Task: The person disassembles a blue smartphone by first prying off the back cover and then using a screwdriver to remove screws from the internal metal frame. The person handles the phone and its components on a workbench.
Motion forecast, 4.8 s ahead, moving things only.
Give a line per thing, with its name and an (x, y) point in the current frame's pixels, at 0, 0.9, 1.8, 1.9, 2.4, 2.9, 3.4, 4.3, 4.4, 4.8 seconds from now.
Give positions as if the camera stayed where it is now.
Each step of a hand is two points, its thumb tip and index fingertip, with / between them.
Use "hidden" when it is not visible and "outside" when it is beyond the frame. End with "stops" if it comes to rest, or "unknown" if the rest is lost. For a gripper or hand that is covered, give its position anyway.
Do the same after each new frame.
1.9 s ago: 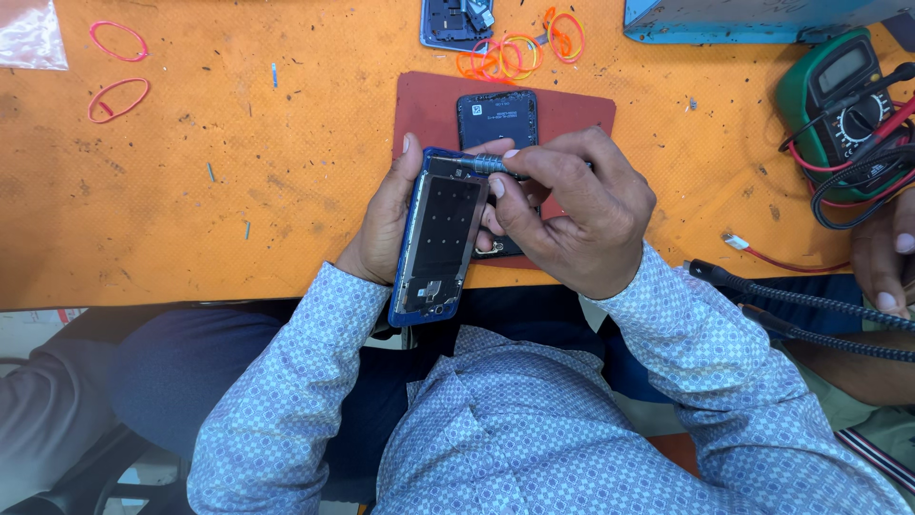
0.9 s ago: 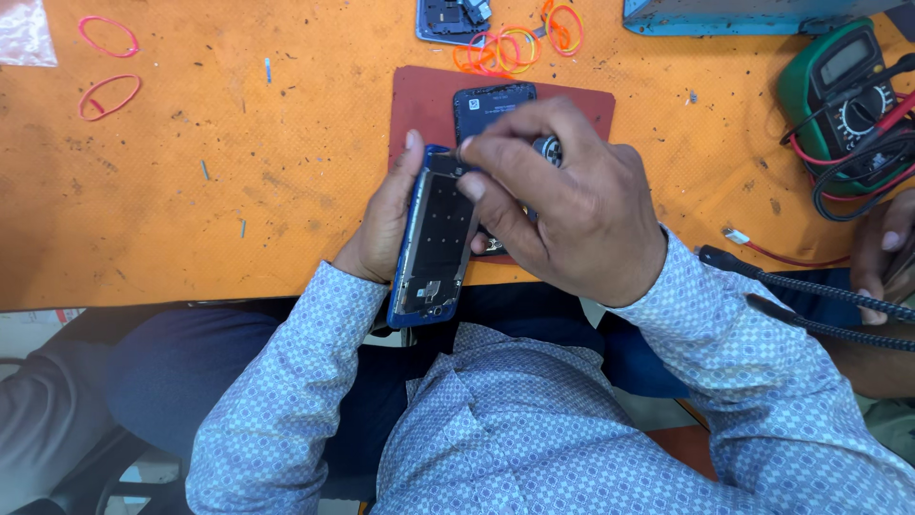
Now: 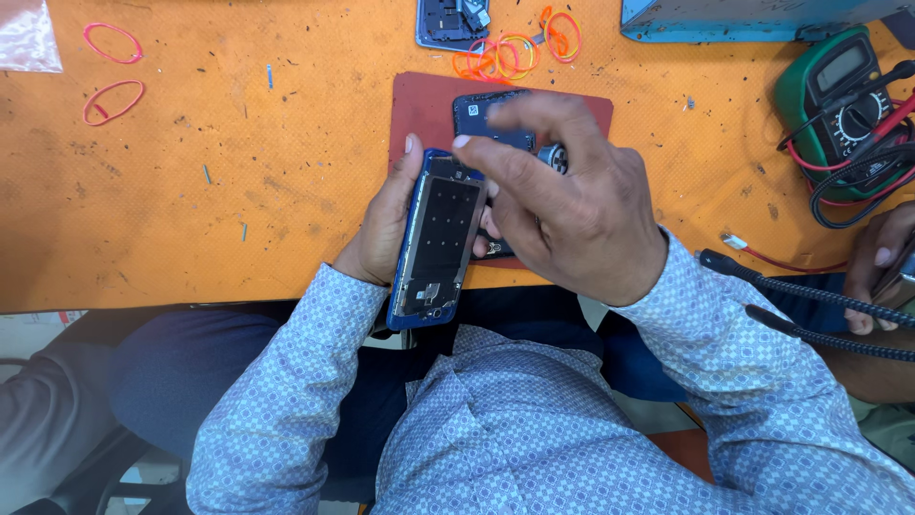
precision screwdriver: (512, 157) (568, 148) (492, 173) (492, 175) (492, 176) (487, 177) (482, 168) (491, 171) stops
left hand: (402, 137)/(491, 184) (372, 132)/(485, 121) (388, 127)/(491, 117) (387, 126)/(492, 116) (388, 126)/(493, 116) (392, 128)/(496, 120) (389, 115)/(493, 119) (392, 131)/(494, 153) (391, 131)/(496, 139) (393, 134)/(495, 127)
right hand: (494, 183)/(478, 147) (549, 159)/(561, 144) (472, 191)/(489, 168) (472, 193)/(489, 170) (475, 197)/(484, 175) (476, 207)/(485, 168) (467, 205)/(481, 172) (483, 201)/(468, 168) (483, 199)/(465, 166) (486, 198)/(457, 157)

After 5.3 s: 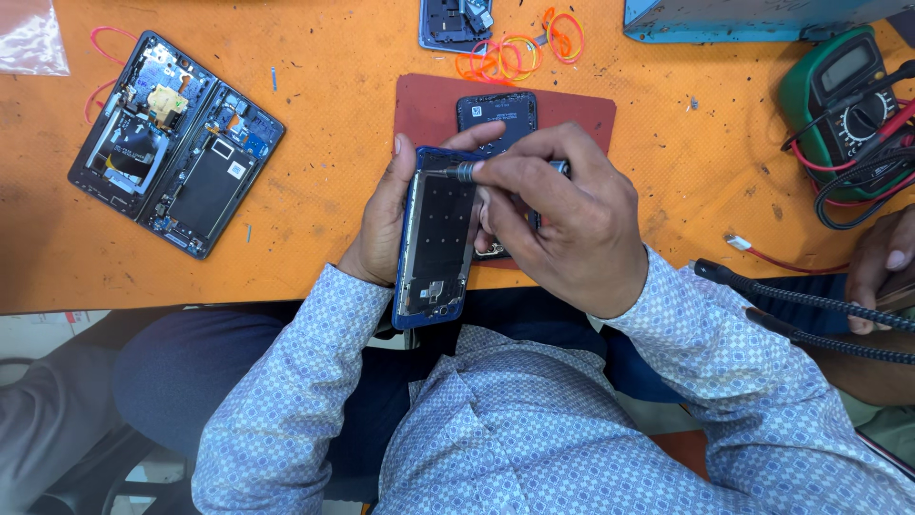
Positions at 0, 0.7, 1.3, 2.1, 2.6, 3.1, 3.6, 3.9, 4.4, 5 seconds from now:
precision screwdriver: (493, 170) (580, 153) (593, 156) (532, 184) (518, 171) (527, 154) (517, 169) (525, 166) (526, 165) (532, 163)
left hand: (392, 130)/(498, 130) (380, 127)/(498, 134) (382, 129)/(501, 144) (388, 133)/(504, 148) (387, 127)/(502, 141) (382, 127)/(492, 134) (386, 126)/(498, 143) stops
right hand: (486, 191)/(489, 167) (580, 160)/(591, 146) (601, 163)/(615, 152) (525, 197)/(530, 184) (501, 191)/(516, 161) (501, 178)/(538, 162) (506, 190)/(509, 164) (516, 191)/(510, 165) (522, 185)/(513, 156) (513, 185)/(522, 149)

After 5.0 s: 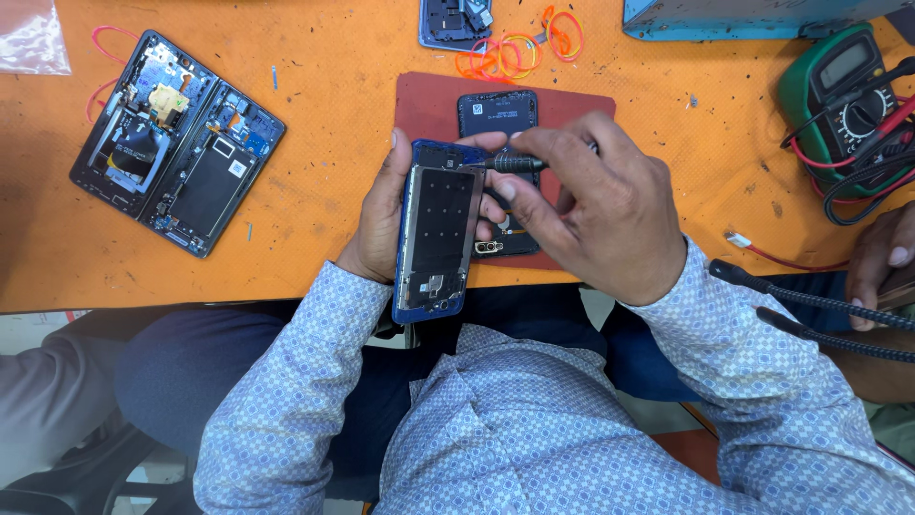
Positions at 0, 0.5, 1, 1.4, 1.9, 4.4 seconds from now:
blue smartphone with exposed metal frame: (439, 230) (436, 232) (437, 232) (439, 225) (401, 178) (363, 189)
precision screwdriver: (535, 162) (566, 155) (624, 113) (621, 124) stops
dark phone back cover: (500, 173) (500, 173) (500, 173) (500, 173) (503, 166) (511, 125)
left hand: (386, 126)/(500, 138) (385, 130)/(499, 136) (388, 128)/(505, 142) (384, 120)/(498, 129) (335, 109)/(359, 65) (317, 168)/(298, 94)
right hand: (515, 184)/(524, 147) (556, 165)/(563, 147) (623, 128)/(631, 114) (580, 180)/(599, 146) (484, 247)/(517, 162) unknown

